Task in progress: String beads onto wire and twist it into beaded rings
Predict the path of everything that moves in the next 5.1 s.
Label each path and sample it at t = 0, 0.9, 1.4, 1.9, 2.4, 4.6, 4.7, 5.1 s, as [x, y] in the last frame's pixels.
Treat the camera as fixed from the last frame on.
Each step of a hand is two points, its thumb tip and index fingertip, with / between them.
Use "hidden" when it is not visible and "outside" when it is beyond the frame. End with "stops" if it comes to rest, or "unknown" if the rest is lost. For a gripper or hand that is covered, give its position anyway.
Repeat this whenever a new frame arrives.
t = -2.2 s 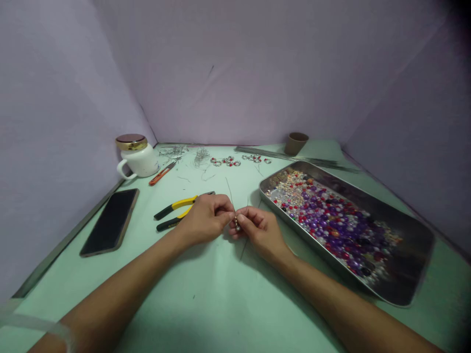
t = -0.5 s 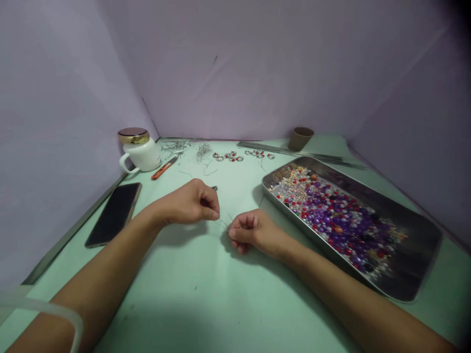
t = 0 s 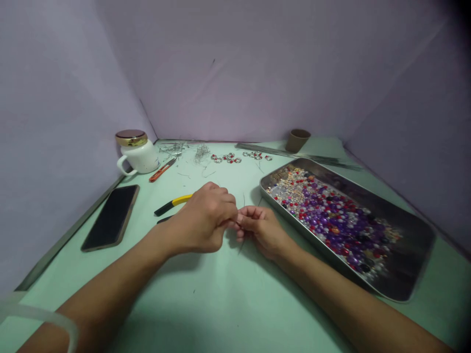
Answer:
thin wire with beaded ring: [239, 220] [233, 216] [230, 227] [230, 219] [236, 210] hidden hidden [238, 203]
left hand: [227, 222]/[230, 230] [230, 213]/[232, 218] [226, 212]/[234, 210] [226, 193]/[222, 192] [221, 201]/[219, 210] [314, 180]/[313, 183] [315, 166]/[315, 171] [224, 180]/[225, 179]
right hand: [232, 216]/[237, 220] [233, 215]/[235, 219] [226, 223]/[233, 231] [228, 222]/[230, 225] [237, 208]/[237, 211] [233, 206]/[231, 197] unknown

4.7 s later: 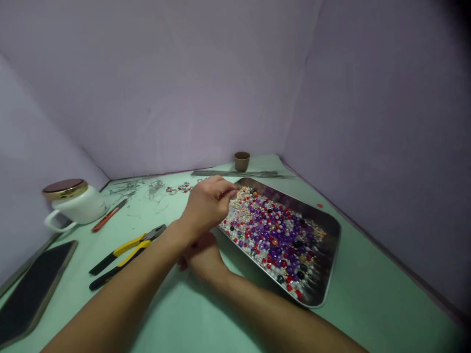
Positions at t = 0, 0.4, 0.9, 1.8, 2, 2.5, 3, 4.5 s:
thin wire with beaded ring: hidden [175, 242] [174, 250] [175, 251] [174, 253] [173, 245] [174, 245] [169, 244]
left hand: [234, 194]/[238, 197] [158, 222]/[160, 219] [156, 223]/[159, 222] [153, 222]/[159, 219] [153, 223]/[159, 220] [167, 230]/[170, 235] [174, 246]/[177, 239] [169, 232]/[166, 240]

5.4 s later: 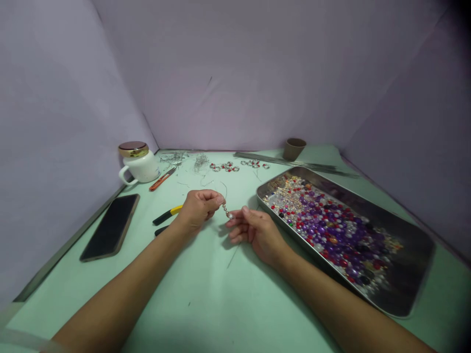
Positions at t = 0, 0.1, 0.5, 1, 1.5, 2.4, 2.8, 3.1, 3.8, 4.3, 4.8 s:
thin wire with beaded ring: [227, 213] [229, 214] [234, 210] [236, 208] [237, 211] [232, 214] [231, 215] [233, 215] [235, 217] [235, 216] [241, 217]
left hand: [226, 198]/[222, 204] [226, 199]/[223, 205] [226, 193]/[222, 180] [238, 208]/[236, 209] [234, 212]/[234, 215] [232, 210]/[236, 207] [231, 213]/[231, 212] [232, 214]/[231, 216] [230, 214]/[239, 189] [226, 205]/[228, 209] [232, 218]/[234, 223]
right hand: [241, 207]/[231, 216] [239, 209]/[231, 217] [236, 211]/[235, 213] [236, 211]/[236, 212] [237, 213]/[239, 216] [231, 218]/[229, 212] [232, 218]/[231, 209] [233, 217]/[232, 216] [235, 216]/[236, 219] [235, 216]/[237, 219] [240, 212]/[241, 215]

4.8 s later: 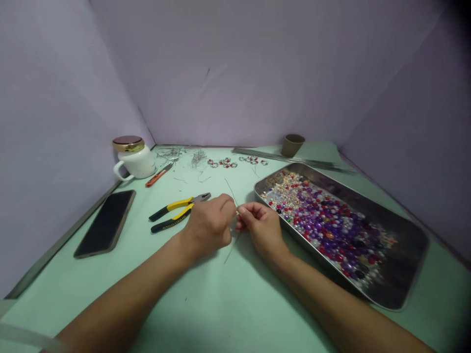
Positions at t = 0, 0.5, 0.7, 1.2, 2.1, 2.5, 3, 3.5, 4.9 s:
thin wire with beaded ring: [238, 213] [224, 231] [220, 239] [235, 210] [230, 212] [230, 215] [221, 229] [222, 230] [232, 217]
left hand: [229, 214]/[231, 219] [216, 223]/[218, 226] [216, 225]/[217, 230] [227, 200]/[228, 195] [219, 204]/[219, 210] [221, 206]/[219, 211] [219, 219]/[216, 224] [218, 219]/[214, 219] [228, 215]/[231, 222]
right hand: [237, 208]/[239, 211] [231, 236]/[223, 242] [224, 241]/[221, 251] [234, 210]/[236, 214] [232, 214]/[231, 214] [229, 214]/[231, 218] [226, 234]/[224, 239] [223, 230]/[225, 233] [235, 216]/[230, 216]

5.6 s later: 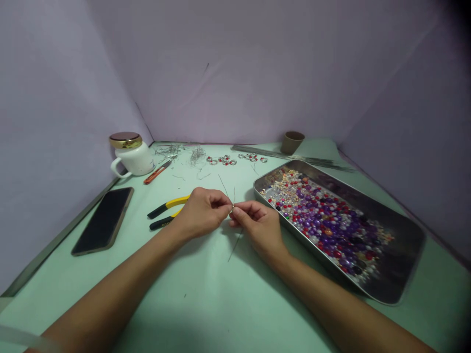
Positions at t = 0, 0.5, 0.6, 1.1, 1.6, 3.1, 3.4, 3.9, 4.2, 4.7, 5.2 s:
thin wire with beaded ring: [232, 211] [233, 209] [232, 210] [231, 211] [230, 207] [232, 210] [231, 210] [237, 219] [231, 205] [228, 208] [232, 207]
left hand: [229, 208]/[231, 213] [229, 208]/[230, 212] [229, 208]/[231, 213] [226, 209]/[228, 212] [230, 205]/[226, 210] [230, 208]/[229, 210] [228, 211]/[229, 214] [234, 216]/[236, 219] [231, 206]/[228, 207] stops

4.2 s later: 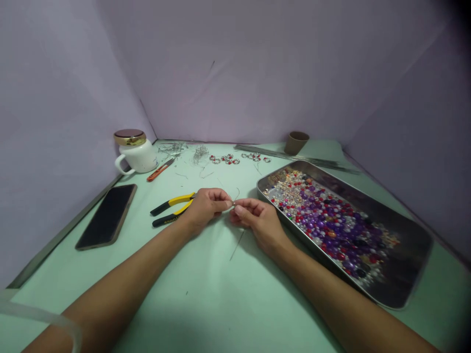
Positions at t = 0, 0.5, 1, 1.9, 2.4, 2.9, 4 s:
left hand: [235, 205]/[231, 206] [235, 200]/[229, 208] [236, 203]/[233, 210] [238, 200]/[230, 204] [238, 194]/[229, 202] [237, 198]/[232, 203] [234, 197]/[227, 204]
right hand: [235, 205]/[236, 205] [230, 214]/[231, 211] [233, 213]/[235, 211] [235, 207]/[236, 209] [236, 208]/[237, 213] [237, 203]/[232, 209] [229, 215]/[232, 212]

